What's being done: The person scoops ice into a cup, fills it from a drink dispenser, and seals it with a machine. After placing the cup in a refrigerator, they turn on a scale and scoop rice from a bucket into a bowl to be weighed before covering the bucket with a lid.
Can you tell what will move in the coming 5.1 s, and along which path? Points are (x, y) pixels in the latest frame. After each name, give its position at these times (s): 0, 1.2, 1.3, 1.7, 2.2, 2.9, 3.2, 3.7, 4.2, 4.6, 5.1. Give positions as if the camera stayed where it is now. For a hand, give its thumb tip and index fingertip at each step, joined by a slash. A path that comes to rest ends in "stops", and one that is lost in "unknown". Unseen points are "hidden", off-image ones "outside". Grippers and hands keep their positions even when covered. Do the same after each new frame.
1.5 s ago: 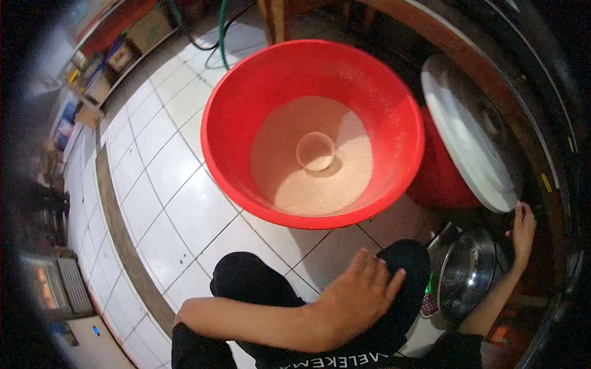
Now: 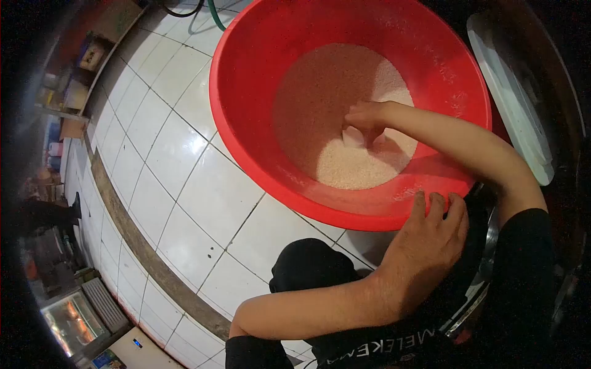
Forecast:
translucent plastic measuring cup: (356, 135) (375, 77) (426, 81) (558, 195) (514, 238) (539, 198) (323, 77) (346, 136) (314, 97) (526, 109) (525, 249)
left hand: (447, 241)/(459, 203) (459, 253)/(488, 216) (459, 256)/(488, 221) (459, 275)/(488, 238) (467, 270)/(495, 233) (440, 262)/(461, 223) (434, 266)/(452, 227) (416, 275)/(446, 225) (425, 268)/(456, 225) (424, 287)/(456, 246) (436, 308)/(468, 264)
right hand: (370, 144)/(350, 128) (411, 78)/(390, 73) (457, 88)/(430, 80) (558, 211)/(547, 193) (504, 250)/(522, 241) (534, 228)/(550, 188) (344, 103)/(336, 53) (334, 142)/(339, 139) (362, 78)/(335, 97) (544, 129)/(491, 101) (515, 257)/(529, 250)

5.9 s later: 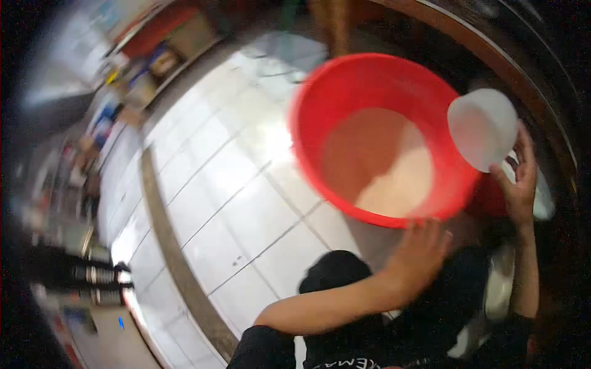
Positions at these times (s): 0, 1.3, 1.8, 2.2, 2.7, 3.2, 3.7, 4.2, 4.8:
translucent plastic measuring cup: (482, 129) (372, 173) (402, 134) (431, 137) (459, 142) (535, 252) (541, 273) (495, 154) (389, 170)
left hand: (430, 257)/(442, 230) (444, 211)/(440, 200) (448, 236)/(442, 229) (434, 252)/(438, 236) (432, 268)/(435, 243) (418, 275)/(430, 246) (410, 283)/(425, 249) (412, 268)/(430, 231) (413, 241)/(428, 213)
right hand: (493, 165)/(517, 124) (391, 153)/(381, 162) (441, 136)/(417, 140) (465, 142)/(439, 141) (496, 153)/(471, 149) (543, 272)/(534, 263) (529, 283)/(545, 281) (511, 184)/(518, 158) (399, 177)/(396, 169)

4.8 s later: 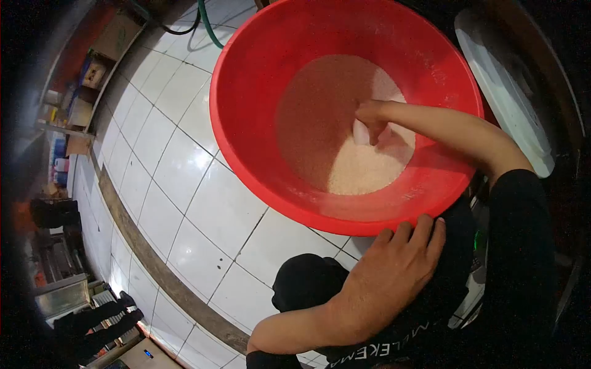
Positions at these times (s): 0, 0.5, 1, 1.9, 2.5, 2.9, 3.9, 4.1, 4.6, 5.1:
translucent plastic measuring cup: (363, 132) (298, 150) (331, 80) (426, 87) (545, 180) (523, 226) (432, 84) (336, 73) (344, 157) (297, 108)
left hand: (415, 260)/(435, 218) (419, 256)/(436, 211) (427, 264)/(445, 218) (429, 282)/(447, 238) (414, 289)/(435, 239) (412, 296)/(434, 245) (409, 287)/(426, 240) (401, 283)/(417, 233) (397, 268)/(417, 217) (393, 275)/(409, 226)
right hand: (378, 139)/(372, 129) (322, 129)/(325, 144) (373, 77)/(347, 92) (486, 100)/(431, 112) (564, 212)/(537, 191) (527, 241)/(527, 236) (451, 123)/(457, 64) (356, 92)/(338, 55) (353, 161)/(354, 146) (331, 100)/(319, 110)

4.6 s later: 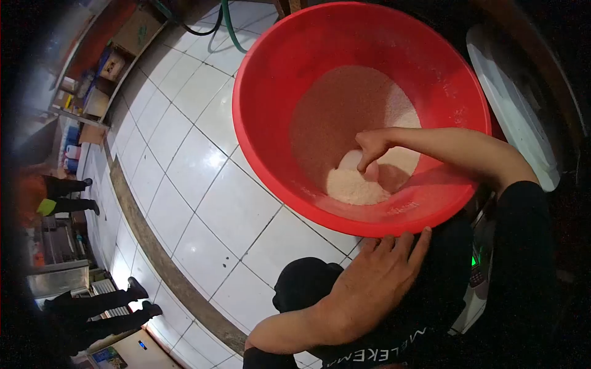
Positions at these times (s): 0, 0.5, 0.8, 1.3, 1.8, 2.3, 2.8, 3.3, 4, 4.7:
translucent plastic measuring cup: (356, 166) (315, 115) (363, 80) (545, 186) (535, 257) (542, 262) (550, 260) (534, 151) (343, 155) (503, 99)
left hand: (402, 273)/(423, 225) (397, 280)/(416, 233) (405, 296)/(428, 245) (409, 303)/(434, 256) (412, 302)/(441, 252) (418, 304)/(447, 251) (409, 310)/(440, 258) (402, 315)/(426, 267) (402, 270)/(418, 228) (416, 297)/(433, 252)
right hand: (366, 170)/(367, 156) (347, 110)/(335, 119) (413, 86)/(375, 88) (568, 213)/(544, 193) (533, 261)/(537, 268) (536, 265)/(545, 271) (538, 267)/(556, 272) (529, 191)/(558, 159) (334, 147)/(343, 138) (541, 125)/(504, 111)

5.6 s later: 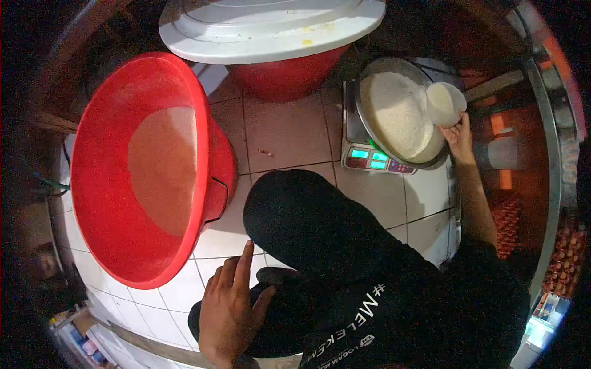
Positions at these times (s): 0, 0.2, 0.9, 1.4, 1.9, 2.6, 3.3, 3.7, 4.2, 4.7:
translucent plastic measuring cup: (445, 104) (444, 101) (451, 103) (450, 101) (447, 101) (450, 106) (452, 101) (436, 89) (111, 217) hidden
open red rice bucket: (149, 171) (149, 171) (149, 171) (149, 171) (149, 171) (149, 171) (149, 171) (149, 171) (149, 171) (126, 147)
left hand: (270, 292)/(244, 245) (266, 298)/(245, 247) (263, 309)/(238, 263) (266, 308)/(240, 262) (262, 307)/(236, 262) (267, 313)/(241, 271) (269, 316)/(243, 276) (235, 313)/(202, 290) (149, 291)/(138, 281) (93, 240)/(111, 221)
right hand: (460, 113)/(451, 110) (457, 110)/(453, 108) (463, 111)/(455, 107) (455, 110)/(460, 114) (451, 110)/(454, 112) (449, 112)/(454, 111) (462, 109)/(454, 106) (453, 109)/(445, 101) (184, 171)/(196, 176) (184, 174)/(188, 186)

